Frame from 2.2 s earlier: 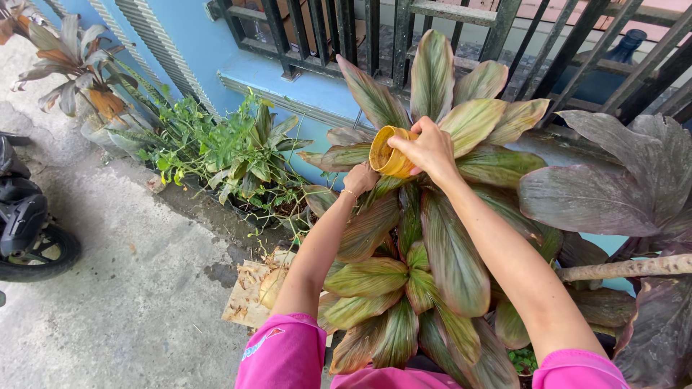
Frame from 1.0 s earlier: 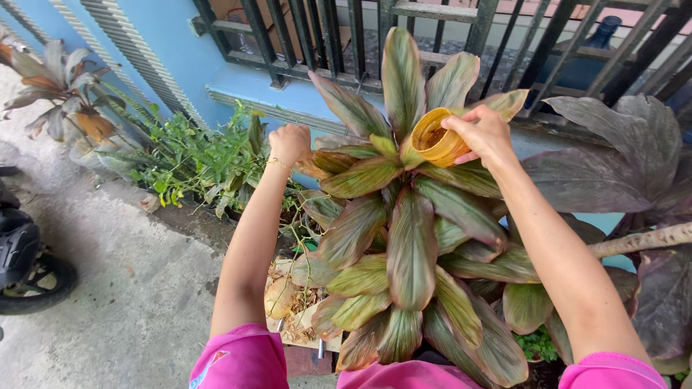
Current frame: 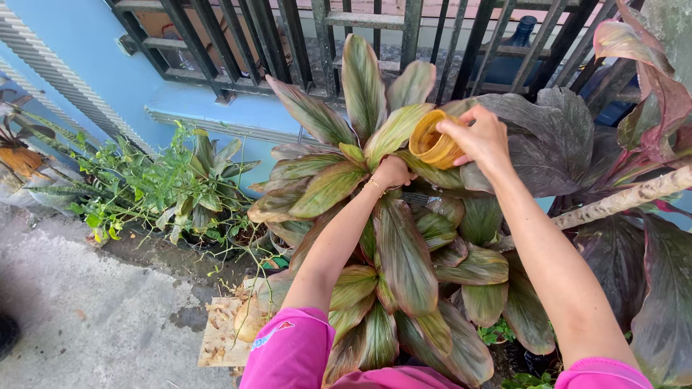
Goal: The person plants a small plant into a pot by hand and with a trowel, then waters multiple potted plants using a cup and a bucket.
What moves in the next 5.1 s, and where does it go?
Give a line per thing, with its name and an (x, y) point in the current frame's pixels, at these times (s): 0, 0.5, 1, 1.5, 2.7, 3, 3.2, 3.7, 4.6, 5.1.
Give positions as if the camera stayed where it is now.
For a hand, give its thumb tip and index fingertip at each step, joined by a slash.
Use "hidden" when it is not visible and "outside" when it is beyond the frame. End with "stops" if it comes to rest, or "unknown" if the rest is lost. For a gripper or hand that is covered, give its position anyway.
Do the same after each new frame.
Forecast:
yellow plastic cup: (438, 139) (462, 122) (477, 115) (440, 110) (396, 80) (382, 78) (368, 78) (373, 44) (327, 103) (319, 109)
left hand: (411, 182)/(408, 180) (417, 163)/(408, 152) (434, 152)/(430, 134) (389, 154)/(363, 115) (352, 85)/(339, 91) (355, 126)/(329, 124) (365, 132)/(362, 135) (363, 83)/(358, 82) (339, 165)/(319, 147) (308, 165)/(306, 143)
right hand: (440, 125)/(459, 124) (472, 101)/(484, 110) (490, 92)/(502, 101) (441, 98)/(461, 92) (397, 64)/(417, 66) (379, 65)/(402, 62) (363, 67)/(387, 63) (369, 34)/(394, 29) (319, 95)/(341, 87) (311, 103)/(331, 92)

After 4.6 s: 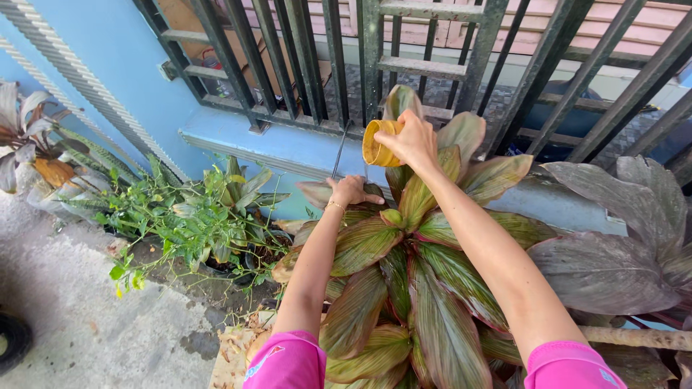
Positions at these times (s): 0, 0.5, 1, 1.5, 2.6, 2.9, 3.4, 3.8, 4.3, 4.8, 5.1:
yellow plastic cup: (384, 144) (375, 151) (361, 134) (367, 130) (473, 139) (493, 136) (517, 140) (506, 152) (429, 185) (411, 193) (465, 196)
left hand: (385, 204)/(362, 180) (350, 201)/(348, 176) (332, 163)/(311, 144) (353, 152)/(336, 152) (448, 174)/(427, 173) (453, 173)/(437, 141) (454, 174)/(473, 150) (472, 187)/(473, 151) (396, 230)/(380, 194) (393, 218)/(373, 205) (409, 223)/(414, 205)
right hand: (377, 135)/(401, 126) (367, 143)/(389, 131) (353, 130)/(378, 113) (359, 124)/(385, 110) (466, 134)/(496, 119) (489, 128)/(520, 117) (508, 136)/(542, 122) (504, 144)/(536, 130) (422, 184)/(446, 161) (404, 195)/(426, 172) (457, 198)/(482, 174)

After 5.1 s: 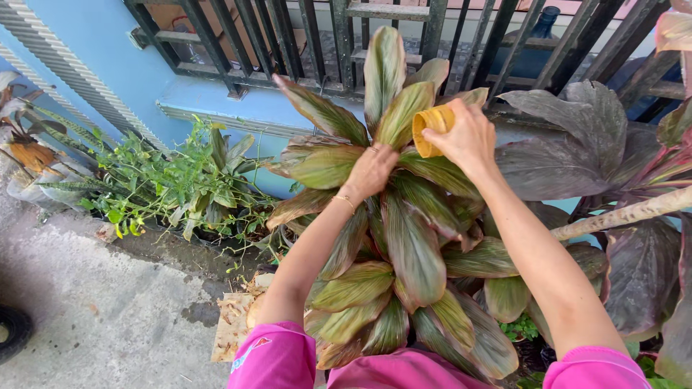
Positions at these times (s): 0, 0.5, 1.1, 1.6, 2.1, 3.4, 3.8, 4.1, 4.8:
yellow plastic cup: (434, 132) (435, 144) (456, 142) (494, 240) outside outside outside outside outside
left hand: (387, 171)/(391, 153) (415, 188)/(424, 168) (403, 182)/(417, 161) (415, 227)/(413, 214) (527, 379)/(531, 365) outside outside outside outside
right hand: (426, 134)/(447, 110) (430, 158)/(444, 119) (446, 161)/(470, 120) (523, 245)/(529, 235) outside outside outside outside outside

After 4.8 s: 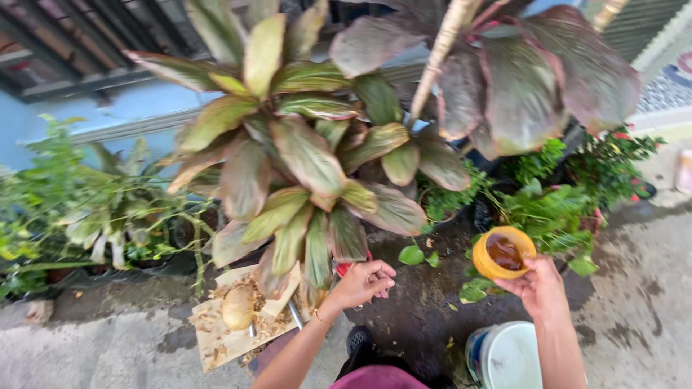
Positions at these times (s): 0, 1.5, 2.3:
yellow plastic cup: (504, 254) (296, 95) (307, 90)
left hand: (391, 284)/(391, 277) (283, 112)/(278, 114) (312, 116)/(311, 118)
right hand: (530, 263)/(525, 258) (300, 82)/(311, 80) (307, 80)/(326, 76)

